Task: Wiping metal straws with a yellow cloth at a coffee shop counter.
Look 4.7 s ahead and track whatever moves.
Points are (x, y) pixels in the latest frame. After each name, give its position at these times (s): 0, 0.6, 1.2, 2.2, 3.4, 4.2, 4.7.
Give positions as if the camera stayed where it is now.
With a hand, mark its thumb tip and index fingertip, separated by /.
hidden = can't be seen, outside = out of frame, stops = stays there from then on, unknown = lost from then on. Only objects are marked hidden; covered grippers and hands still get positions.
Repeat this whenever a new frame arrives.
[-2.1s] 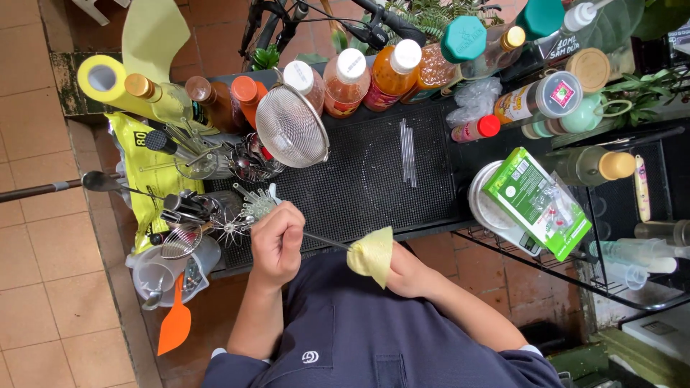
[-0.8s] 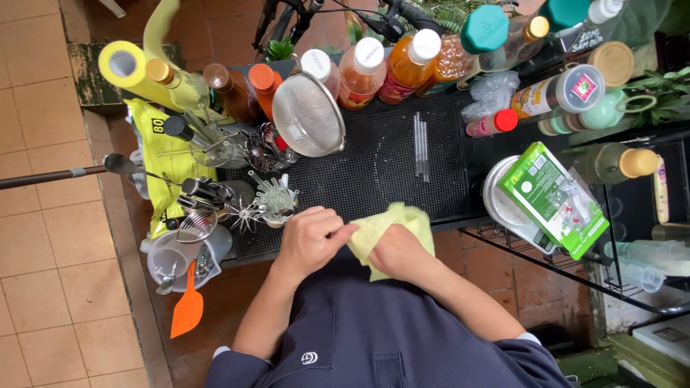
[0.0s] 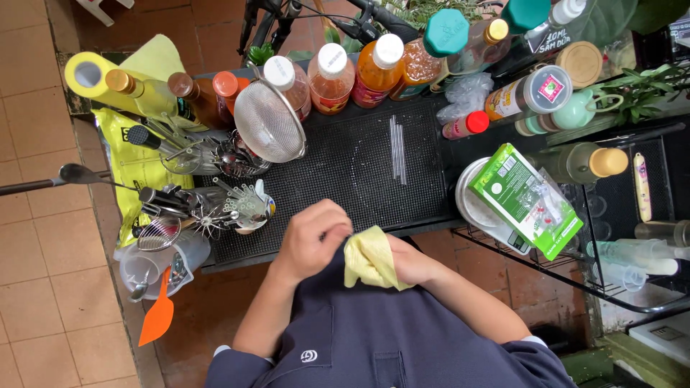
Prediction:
yellow cloth: (371, 259) (368, 243) (370, 244) (367, 267) (355, 230) (373, 268) (359, 247)
thin shiny straw: (317, 231) (320, 225) (330, 225) (330, 237) hidden (343, 244) hidden
left hand: (343, 223)/(342, 226) (287, 201)/(287, 201) (315, 211)/(311, 207) (283, 219)/(293, 213) (334, 221)/(325, 213) (325, 232)/(331, 233) (344, 231)/(342, 224)
right hand: (365, 255)/(355, 256) (361, 245)/(348, 243) (375, 212)/(347, 217) (359, 253)/(346, 256) (353, 232)/(344, 219) (363, 258)/(351, 262) (361, 243)/(346, 234)

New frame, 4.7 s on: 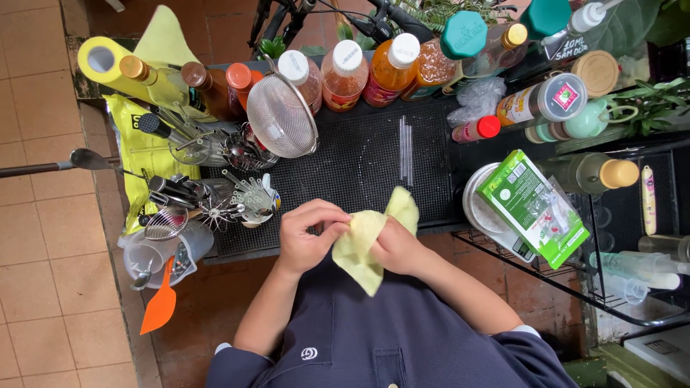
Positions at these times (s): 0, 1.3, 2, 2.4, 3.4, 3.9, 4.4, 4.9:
yellow cloth: (363, 244) (364, 241) (371, 254) (372, 252) (409, 209) (422, 188) (412, 192) (384, 200)
thin shiny straw: hidden hidden (346, 230) (348, 228) (398, 237) (399, 204) (404, 197) (398, 200)
left hand: (350, 227)/(348, 220) (352, 221)/(349, 213) (311, 211)/(311, 207) (330, 218)/(331, 215) (376, 241)/(366, 201) (372, 234)/(368, 233) (361, 220)/(358, 235) (354, 219)/(359, 236)
right hand: (366, 240)/(350, 230) (363, 233)/(350, 227) (361, 244)/(353, 251) (362, 239)/(354, 248) (419, 189)/(413, 197) (428, 191)/(426, 169) (404, 201)/(399, 189) (363, 225)/(362, 224)

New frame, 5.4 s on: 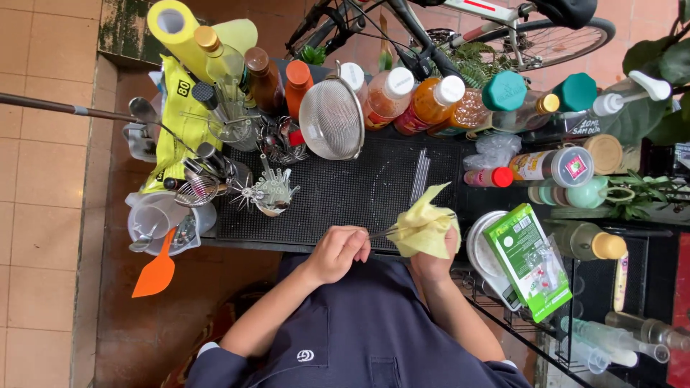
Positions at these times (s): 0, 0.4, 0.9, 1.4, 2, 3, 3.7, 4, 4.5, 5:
yellow cloth: (425, 226) (429, 215) (398, 225) (378, 227) (436, 232) (415, 217) (440, 215) (431, 221) (395, 225) (415, 217)
thin shiny straw: (398, 230) (388, 225) (386, 218) (390, 230) (391, 243) (407, 217) (398, 221) (411, 228) (417, 229) (418, 218)
left hand: (362, 232)/(360, 257) (361, 237)/(364, 225) (349, 232)/(351, 220) (344, 234)/(340, 251) (353, 229)/(344, 272) (369, 223)/(369, 216) (363, 223)/(360, 216) (370, 227)/(366, 225) (377, 240)/(370, 241) (378, 233)/(370, 223)
right hand: (432, 220)/(424, 213) (448, 210)/(436, 200) (412, 219)/(390, 204) (353, 240)/(353, 230) (437, 233)/(439, 216) (401, 217)/(400, 207) (450, 223)/(448, 193) (431, 223)/(432, 201) (377, 239)/(371, 228) (412, 218)/(408, 201)

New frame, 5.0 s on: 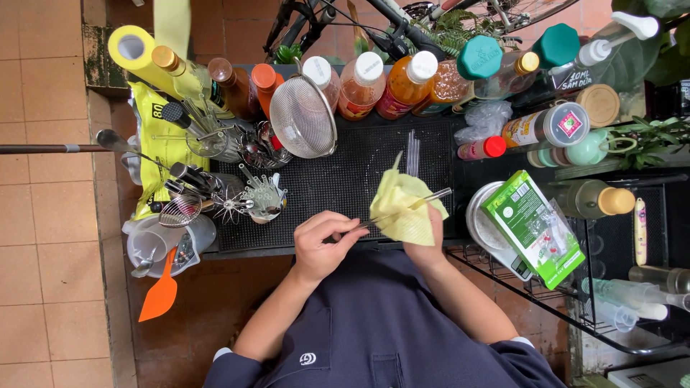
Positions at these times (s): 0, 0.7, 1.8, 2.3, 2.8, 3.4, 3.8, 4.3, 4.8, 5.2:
yellow cloth: (405, 207) (414, 210) (400, 207) (436, 210) (404, 215) (401, 215) (434, 209) (424, 214) (392, 233) (370, 255)
thin shiny straw: (405, 208) (397, 234) (394, 211) (386, 231) (407, 236) (411, 224) (387, 221) (395, 238) (382, 235) (349, 240)
left hand: (365, 230)/(356, 222) (359, 229)/(361, 250) (349, 220)/(344, 216) (345, 227)/(346, 229) (355, 231)/(357, 244) (360, 229)/(359, 218) (344, 222)/(346, 210) (350, 252)/(350, 245) (367, 291)/(349, 219) (368, 274)/(341, 217)
right hand: (402, 208)/(396, 192) (439, 225)/(416, 197) (401, 206)/(396, 193) (438, 213)/(426, 189) (403, 220)/(385, 218) (410, 210)/(385, 200) (447, 217)/(443, 184) (419, 222)/(418, 198) (382, 260)/(376, 239) (357, 270)/(354, 267)

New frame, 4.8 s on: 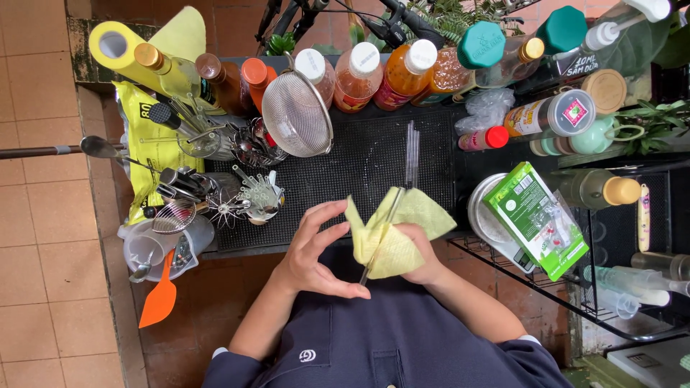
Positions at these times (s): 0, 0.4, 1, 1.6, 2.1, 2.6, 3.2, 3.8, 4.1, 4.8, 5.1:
yellow cloth: (392, 232) (370, 256) (362, 254) (394, 239) (406, 226) (404, 225) (385, 230) (359, 259) (365, 254) (377, 240) (370, 243)
thin shiny straw: (382, 236) (348, 243) (344, 234) (367, 227) (394, 246) (388, 240) (353, 219) (333, 246) (342, 244) stops
left hand: (368, 295)/(347, 225) (368, 277)/(338, 224) (361, 270)/(334, 226) (377, 263)/(374, 227) (397, 291)/(414, 229) (394, 284)/(395, 228) (367, 259)/(344, 185) (300, 212)/(333, 196) (328, 225)/(352, 210) (350, 253)/(378, 218) (355, 232)/(335, 231)
right hand: (383, 260)/(376, 238) (357, 271)/(354, 269) (355, 270)/(352, 264) (370, 263)/(365, 254) (399, 228)/(388, 217) (386, 230)/(376, 218) (359, 253)/(353, 243) (355, 271)/(348, 270) (356, 262)/(347, 259) (353, 251)/(345, 251) (357, 249)/(348, 246)

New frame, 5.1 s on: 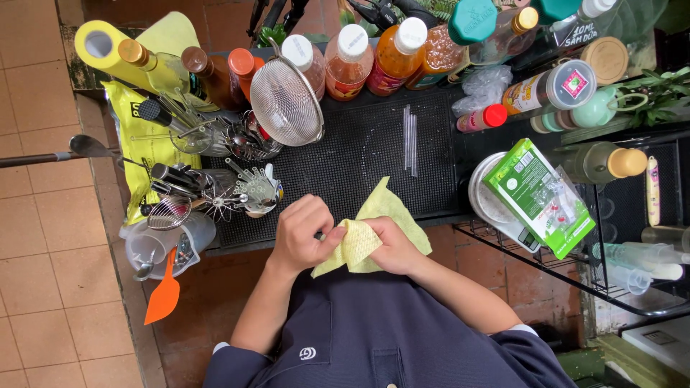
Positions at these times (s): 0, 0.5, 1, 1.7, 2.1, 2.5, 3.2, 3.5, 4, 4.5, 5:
yellow cloth: (364, 235) (365, 257) (389, 263) (399, 235) (407, 227) (386, 269) (413, 270) (420, 253) (412, 252) (396, 247) (394, 249)
thin shiny straw: (336, 235) (339, 238) (357, 247) (354, 235) (353, 229) (358, 247) hidden hidden hidden (374, 224) (383, 225)
left hand: (345, 224)/(325, 225) (325, 224)/(317, 225) (345, 231)/(338, 231) (373, 236)/(357, 241) (338, 214)/(325, 232) (328, 230)/(329, 228) (417, 250)/(430, 239) (419, 233)/(426, 225) (414, 233)/(423, 231) (357, 196)/(354, 201) (374, 218)/(375, 214)
right hand: (351, 242)/(342, 240) (357, 246)/(343, 249) (380, 251)/(364, 259) (376, 249)/(373, 243) (376, 241)/(371, 230) (380, 261)/(367, 260) (409, 251)/(396, 248) (417, 249)/(411, 237) (411, 245)/(404, 243) (393, 247)/(392, 240) (392, 243)/(378, 243)

